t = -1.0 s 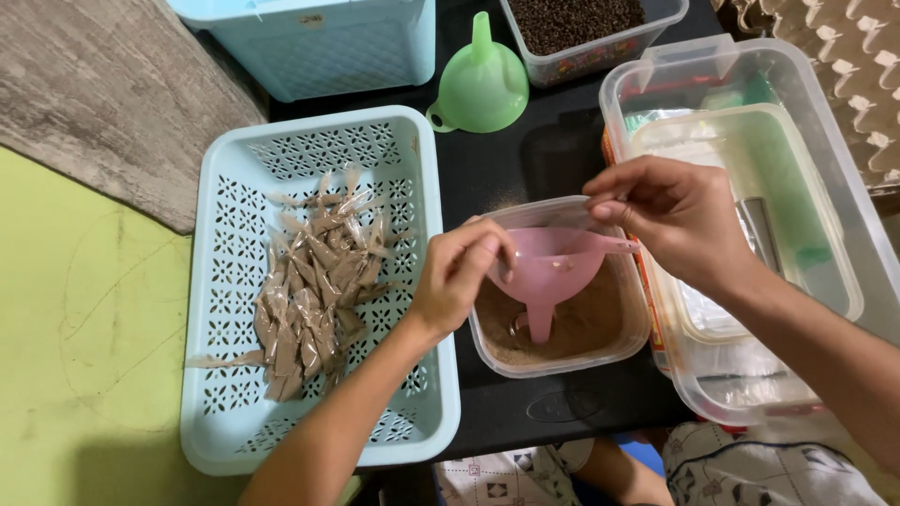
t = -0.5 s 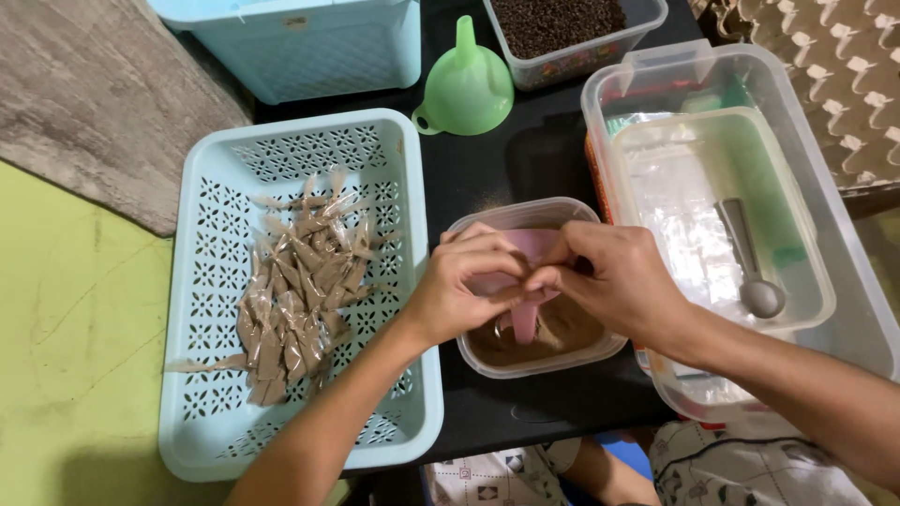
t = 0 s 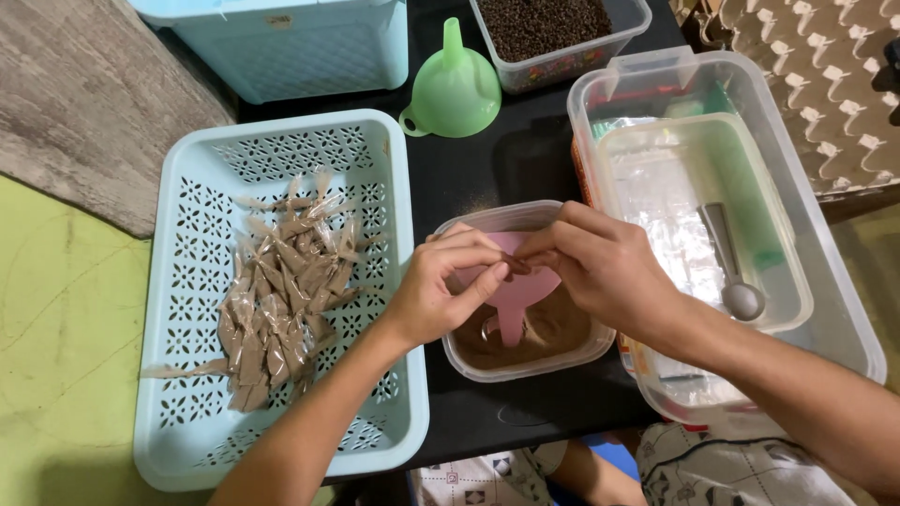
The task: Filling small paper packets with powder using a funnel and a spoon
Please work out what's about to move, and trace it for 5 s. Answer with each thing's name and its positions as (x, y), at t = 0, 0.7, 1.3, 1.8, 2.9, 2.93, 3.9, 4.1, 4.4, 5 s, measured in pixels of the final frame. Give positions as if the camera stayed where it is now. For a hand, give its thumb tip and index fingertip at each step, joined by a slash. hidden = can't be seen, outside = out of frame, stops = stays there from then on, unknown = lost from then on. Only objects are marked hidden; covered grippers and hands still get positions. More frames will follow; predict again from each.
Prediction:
small clear plastic packet: (515, 264) (516, 257) (517, 262) (519, 259) (525, 258) (525, 259) (524, 239) (529, 237) (516, 260) (516, 264)
left hand: (507, 266)/(511, 277) (504, 262)/(504, 272) (514, 272)/(512, 274) (502, 260)/(512, 266) (507, 267)/(514, 266) (507, 269)/(513, 268) (501, 254)/(504, 259) (508, 261)/(509, 260) (518, 274)/(519, 265) (498, 267)/(495, 261)
right hand: (525, 246)/(518, 253) (526, 244)/(531, 246) (532, 261)/(541, 274) (531, 253)/(533, 246) (535, 246)/(538, 258) (534, 247)/(541, 262) (547, 224)/(542, 222) (549, 213)/(549, 217) (522, 248)/(518, 257) (544, 304)/(515, 247)

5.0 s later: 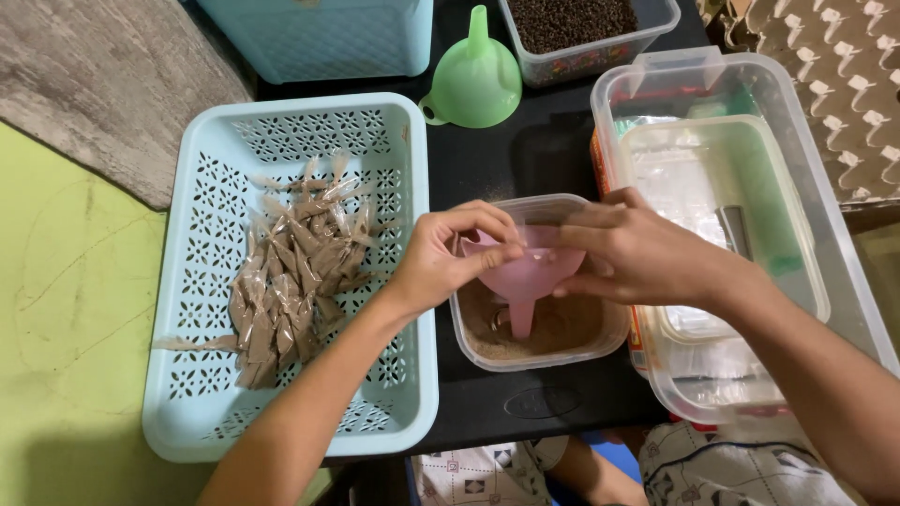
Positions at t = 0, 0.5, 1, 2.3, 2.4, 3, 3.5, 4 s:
pink plastic funnel: (527, 268) (537, 218) (553, 174) (619, 125) (606, 137) (610, 137) (613, 135) (592, 148)
small clear plastic packet: (537, 254) (506, 315) (489, 312) (490, 304) (490, 304) (484, 298) (482, 291) (487, 279)
left hand: (519, 257)/(516, 250) (493, 335)/(500, 325) (514, 285)/(515, 275) (507, 276)/(519, 262) (505, 276)/(518, 264) (506, 269)/(519, 260) stops
right hand: (560, 298)/(534, 239) (569, 262)/(572, 252) (577, 227)/(573, 218) (694, 160)/(724, 158) (681, 174)/(709, 168) (671, 169)/(707, 163) (670, 166)/(710, 162) (651, 182)/(685, 169)

